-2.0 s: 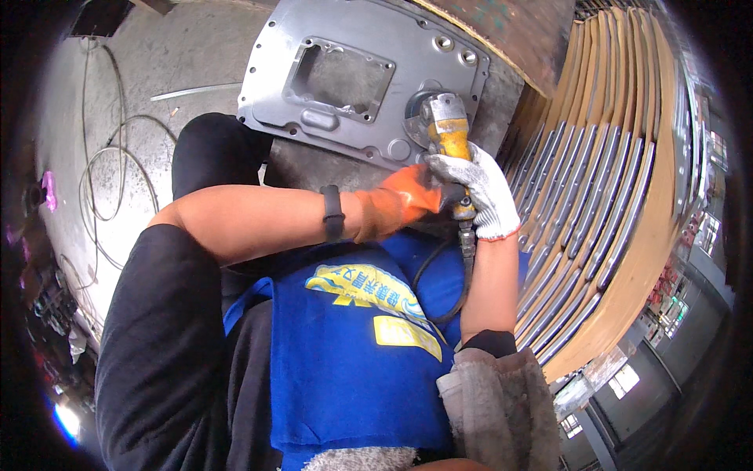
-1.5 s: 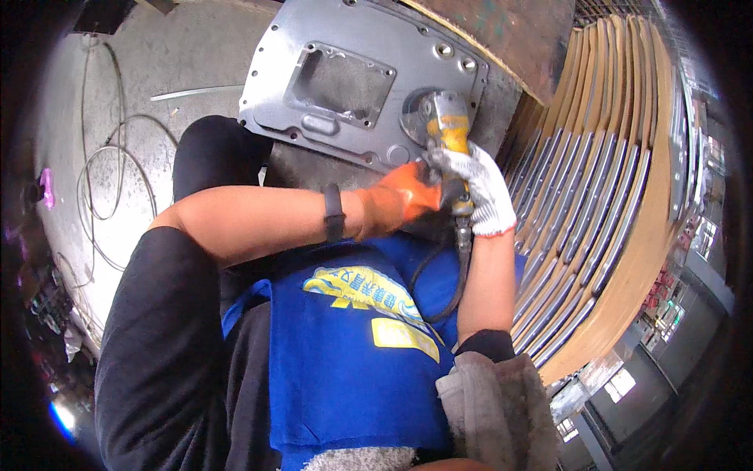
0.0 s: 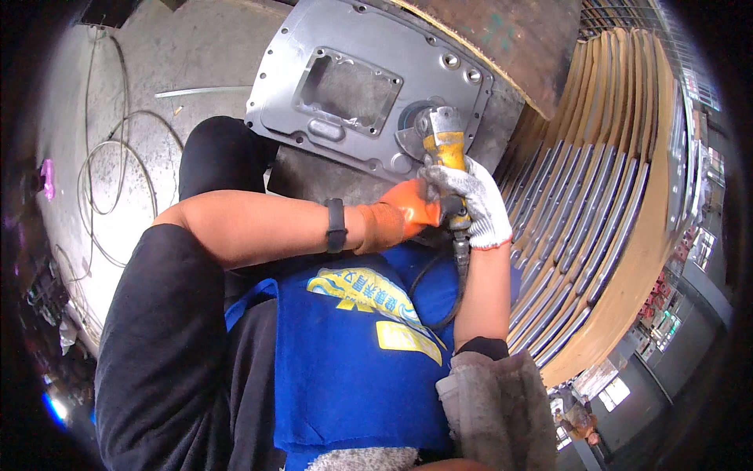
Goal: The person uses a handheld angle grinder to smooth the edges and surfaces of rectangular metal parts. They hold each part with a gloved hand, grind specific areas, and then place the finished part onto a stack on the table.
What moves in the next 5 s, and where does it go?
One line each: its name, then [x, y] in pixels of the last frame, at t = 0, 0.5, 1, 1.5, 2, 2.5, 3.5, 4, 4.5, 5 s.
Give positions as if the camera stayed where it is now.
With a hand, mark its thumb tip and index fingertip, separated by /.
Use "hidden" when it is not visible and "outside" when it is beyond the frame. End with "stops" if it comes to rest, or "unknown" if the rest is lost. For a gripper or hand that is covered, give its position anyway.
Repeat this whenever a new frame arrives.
yellow angle grinder: [448, 153] [459, 150] [454, 170] [455, 165] [456, 170] [457, 163] [495, 214] [516, 222] [509, 203] [510, 205]
silver metal cover plate: [372, 91] [372, 91] [372, 91] [372, 91] [372, 91] [372, 91] [372, 91] [383, 91] [371, 74] [363, 76]
left hand: [452, 205]/[449, 192] [465, 209]/[461, 199] [450, 229]/[454, 211] [442, 225]/[444, 209] [450, 230]/[451, 216] [449, 222]/[450, 206] [440, 252]/[450, 226] [357, 131]/[355, 102] [376, 130]/[354, 100] [368, 117]/[350, 96]
right hand: [437, 171]/[431, 160] [449, 167]/[443, 156] [441, 188]/[438, 178] [440, 183]/[437, 170] [442, 189]/[440, 178] [441, 179]/[440, 168] [493, 215]/[482, 202] [541, 214]/[540, 205] [506, 197]/[500, 192] [508, 196]/[504, 192]

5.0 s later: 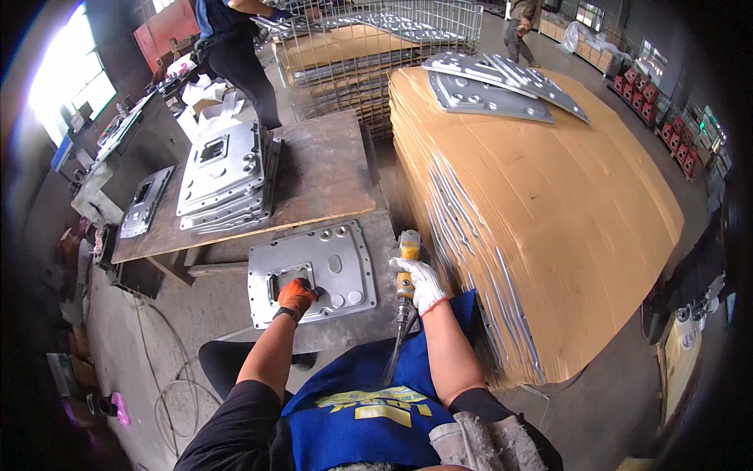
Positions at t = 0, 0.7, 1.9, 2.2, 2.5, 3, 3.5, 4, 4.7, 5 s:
yellow angle grinder: [407, 264] [411, 265] [412, 258] [415, 260] [415, 259] [415, 258] [392, 255] [399, 252] [387, 260] [384, 265]
silver metal cover plate: [311, 276] [313, 302] [313, 302] [313, 298] [309, 303] [265, 275] [195, 194] [217, 170] stops
left hand: [321, 293]/[308, 289] [320, 305]/[314, 307] [294, 284]/[296, 289] [289, 279]/[295, 285] [290, 290]/[292, 292] [247, 273]/[247, 268] [199, 159]/[199, 158] [202, 156]/[200, 151] [228, 274]/[222, 258] [240, 302]/[233, 290]
right hand: [395, 261]/[399, 262] [400, 260]/[401, 260] [400, 248]/[402, 246] [401, 249]/[402, 247] [402, 249]/[403, 246] [406, 250]/[405, 250] [389, 253]/[392, 254] [388, 252]/[391, 254] [376, 257]/[379, 259] [364, 269]/[378, 271]

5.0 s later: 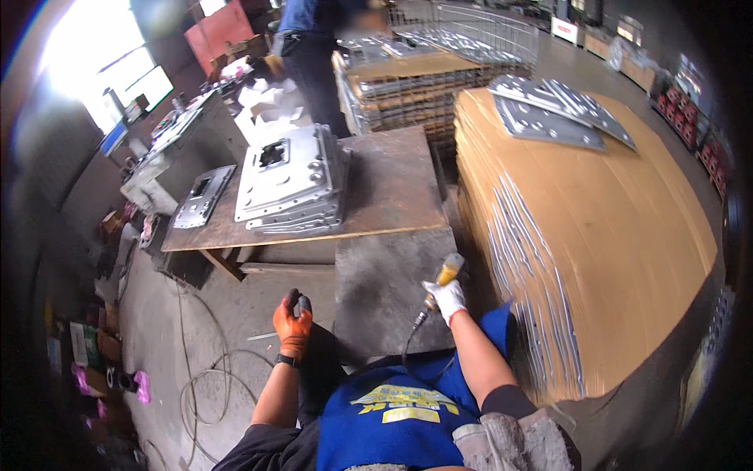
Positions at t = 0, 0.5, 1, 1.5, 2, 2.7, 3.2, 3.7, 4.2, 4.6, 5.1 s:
yellow angle grinder: [442, 280] [423, 269] stops
silver metal cover plates: [588, 111] [588, 111] [588, 111] [588, 111] [585, 114] [603, 138] [569, 251] [543, 286] [410, 207] [400, 202] [404, 203]
left hand: [301, 304]/[295, 292] [311, 295]/[305, 289] [326, 287]/[319, 283] [446, 240]/[446, 216] [564, 205]/[559, 180] [563, 196]/[560, 181] [519, 227]/[546, 239] [485, 291]/[491, 279] [374, 243]/[389, 224] [398, 229]/[401, 229] [404, 255]/[399, 244]
right hand: [424, 282]/[436, 285] [408, 280]/[423, 279] [447, 209]/[474, 194] [573, 146]/[592, 141] [573, 115]/[579, 103] [636, 172]/[636, 149] [550, 309]/[550, 292] [577, 359]/[560, 342] [456, 199]/[450, 198] [446, 195]/[442, 203] [464, 167]/[480, 165]

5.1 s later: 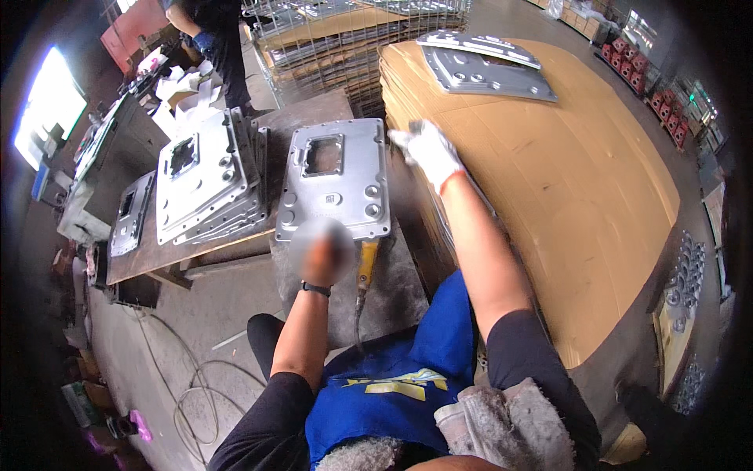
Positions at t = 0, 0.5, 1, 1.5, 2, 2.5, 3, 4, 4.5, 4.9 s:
silver metal cover plates: [335, 180] [309, 230] stops
silver metal cover plates: [478, 48] [478, 48] [475, 46] [473, 47] [489, 61] [426, 161] [330, 133] [328, 167] stops
silver metal cover plate: [488, 75] [488, 75] [488, 75] [488, 75] [488, 75] [488, 75] [488, 75] [485, 84] [496, 123] [486, 159]
left hand: [344, 238]/[336, 227] [367, 235]/[365, 219] [490, 149]/[490, 125] [489, 148]/[489, 125] [409, 94]/[452, 100] [334, 165]/[376, 157] [303, 160]/[325, 141] [353, 227]/[360, 249] [345, 229]/[354, 237] [333, 234]/[343, 233]
right hand: [398, 135]/[417, 129] [480, 79]/[501, 62] [505, 51]/[504, 42] [489, 48]/[491, 50] [542, 82]/[530, 69] [536, 146]/[507, 125] [402, 81]/[396, 69] [474, 70]/[492, 69] [482, 97]/[499, 97] [472, 135]/[496, 147]

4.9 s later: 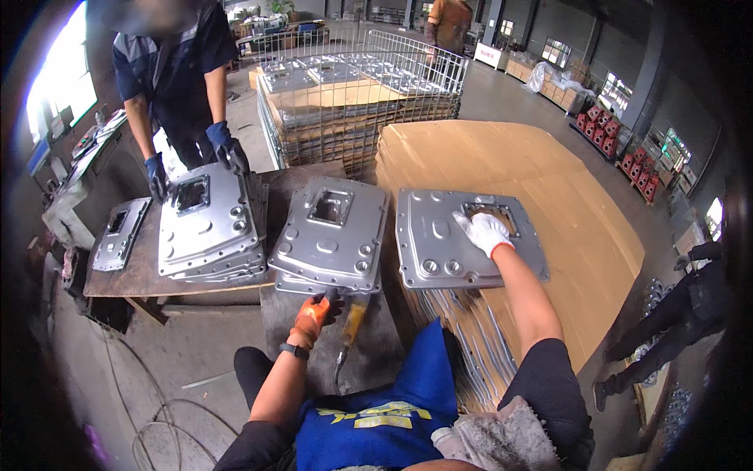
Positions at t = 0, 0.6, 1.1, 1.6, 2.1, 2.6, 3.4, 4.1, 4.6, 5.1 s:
yellow angle grinder: [354, 320] [354, 320] [354, 320] [354, 320] [354, 320] [369, 325] [391, 332] [397, 347] [375, 341] [374, 343]
silver metal cover plate: [468, 235] [397, 281] [368, 273] [254, 375] [260, 395] [255, 378] [300, 353] [302, 355] [301, 349] [304, 348]
left hand: [330, 292]/[336, 293] [348, 357]/[349, 344] [342, 379]/[308, 344] [251, 435]/[249, 424] [216, 413]/[218, 401] [212, 377]/[224, 379] [249, 365]/[251, 364] [283, 358]/[269, 350] [294, 372]/[276, 357] [292, 374]/[278, 361]
right hand: [458, 215]/[477, 225] [410, 245]/[429, 262] [390, 221]/[360, 240] [289, 318]/[265, 320] [255, 350]/[248, 354] [326, 316]/[349, 305] [389, 312]/[388, 315] [390, 335]/[386, 336] [365, 325]/[362, 326] [415, 376]/[420, 358]

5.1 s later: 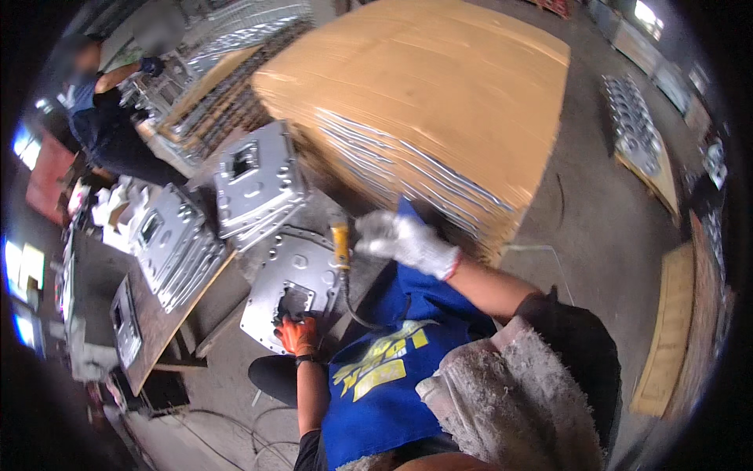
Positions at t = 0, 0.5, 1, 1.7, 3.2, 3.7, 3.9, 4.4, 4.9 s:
large brown cardboard sheet: [435, 94] [432, 72] [401, 44] outside outside stops
left hand: [305, 320]/[288, 316] [309, 316]/[290, 313] [308, 318]/[295, 319] [304, 318]/[300, 321] [309, 312]/[302, 315] stops
right hand: [371, 241]/[368, 223] [551, 131]/[550, 124] [459, 77]/[465, 50] outside [363, 270]/[369, 279] [364, 271]/[368, 277] [364, 273]/[368, 279] [367, 280]/[371, 287] [369, 283]/[374, 285]

